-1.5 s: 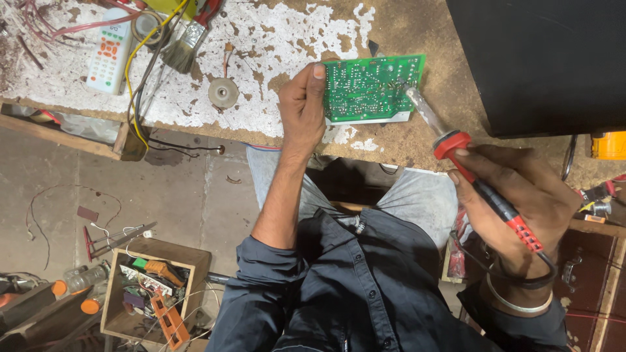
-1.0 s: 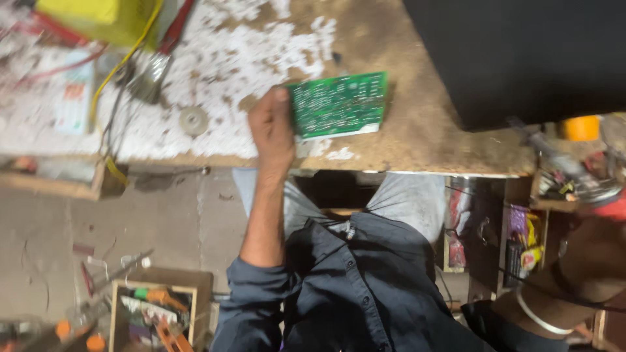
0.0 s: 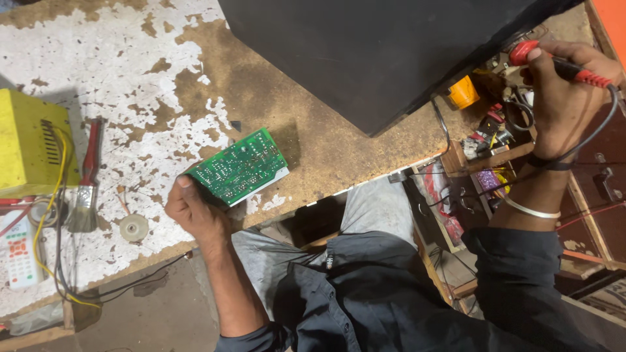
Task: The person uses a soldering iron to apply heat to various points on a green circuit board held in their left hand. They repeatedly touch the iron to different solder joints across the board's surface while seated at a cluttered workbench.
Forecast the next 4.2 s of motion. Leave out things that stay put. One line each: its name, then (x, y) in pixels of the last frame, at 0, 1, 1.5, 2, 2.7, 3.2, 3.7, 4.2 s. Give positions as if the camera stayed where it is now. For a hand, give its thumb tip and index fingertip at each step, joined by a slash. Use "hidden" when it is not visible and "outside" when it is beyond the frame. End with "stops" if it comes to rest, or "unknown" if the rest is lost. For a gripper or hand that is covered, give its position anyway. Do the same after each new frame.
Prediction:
green circuit board: (238, 168) (241, 162) (246, 167) (227, 175) (219, 175) stops
red and black soldering iron: (530, 55) (611, 77) (590, 91) (483, 124) (313, 176) (316, 162) (315, 155) (305, 155)
left hand: (181, 181)/(204, 171) (185, 174)/(209, 168) (186, 170)/(212, 174) (173, 186)/(194, 175) (163, 186)/(189, 174) (166, 187)/(189, 172) (169, 187)/(192, 173) (166, 189)/(187, 173)
right hand: (538, 53)/(539, 49) (615, 73)/(620, 68) (588, 85)/(596, 85) (610, 114)/(606, 105) (317, 192)/(324, 172) (325, 164)/(324, 155) (326, 138)/(317, 140) (308, 133)/(297, 136)

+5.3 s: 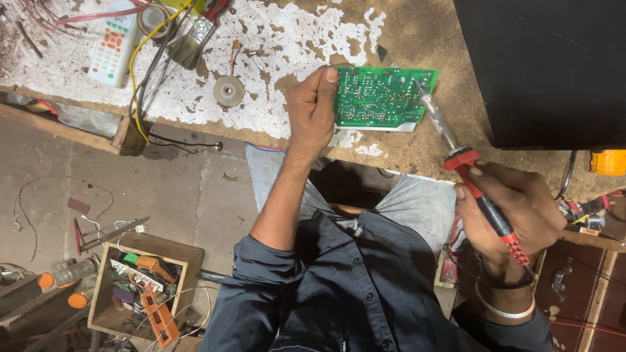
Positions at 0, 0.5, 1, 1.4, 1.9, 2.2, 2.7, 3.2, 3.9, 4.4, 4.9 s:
red and black soldering iron: (464, 167) (452, 167) (452, 165) (490, 167) (514, 144) (509, 135) (497, 137) (520, 147) (470, 171) (466, 176) (463, 177)
right hand: (457, 182)/(477, 175) (447, 184)/(455, 173) (447, 182)/(457, 169) (488, 171)/(506, 172) (539, 154)/(529, 151) (542, 138)/(523, 137) (522, 126)/(504, 125) (547, 153)/(535, 153) (468, 189)/(477, 177) (461, 196)/(468, 186) (453, 197)/(464, 187)

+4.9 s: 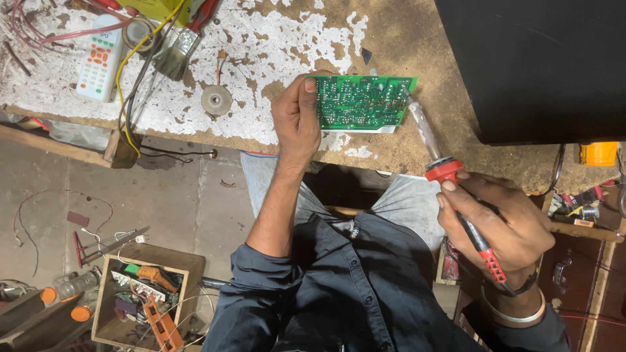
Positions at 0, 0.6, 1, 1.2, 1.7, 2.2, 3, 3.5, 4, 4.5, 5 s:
red and black soldering iron: (447, 175) (445, 174) (444, 174) (448, 173) (449, 172) (454, 173) (461, 172) (459, 170) (463, 169) (446, 165) (445, 163)
right hand: (438, 195)/(448, 185) (440, 195)/(448, 183) (441, 194)/(447, 181) (444, 194)/(452, 182) (442, 189)/(451, 185) (452, 189)/(457, 186) (458, 187)/(477, 179) (457, 185)/(474, 177) (460, 184)/(479, 176) (443, 183)/(461, 172) (445, 179)/(462, 171)

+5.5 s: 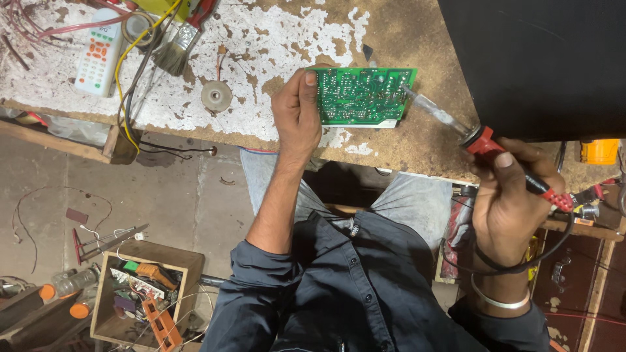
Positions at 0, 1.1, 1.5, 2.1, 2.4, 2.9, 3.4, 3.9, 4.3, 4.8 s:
red and black soldering iron: (483, 146) (468, 143) (460, 157) (444, 169) (440, 168) (438, 167) (448, 166) (468, 151) (476, 134) (467, 132)
right hand: (504, 154)/(499, 152) (490, 153)/(484, 148) (472, 172)/(478, 167) (441, 184)/(459, 178) (437, 188)/(450, 180) (436, 183)/(438, 179) (448, 182)/(458, 178) (475, 165)/(487, 157) (504, 133)/(490, 141) (494, 121)/(478, 124)

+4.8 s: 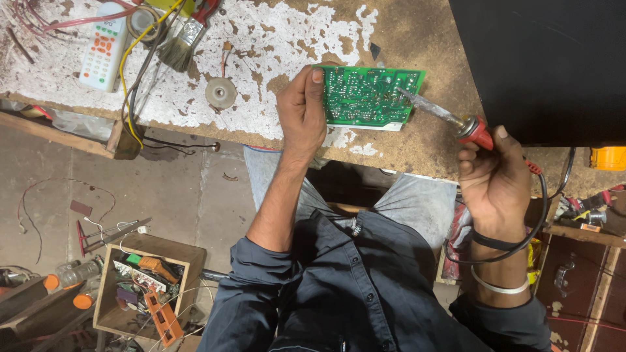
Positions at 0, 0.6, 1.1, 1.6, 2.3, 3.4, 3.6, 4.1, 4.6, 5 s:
red and black soldering iron: (477, 135) (451, 156) (431, 161) stops
right hand: (506, 125)/(488, 128) (454, 173)/(471, 163) (429, 178)/(447, 166) (421, 180)/(437, 169) (422, 182)/(439, 170) stops

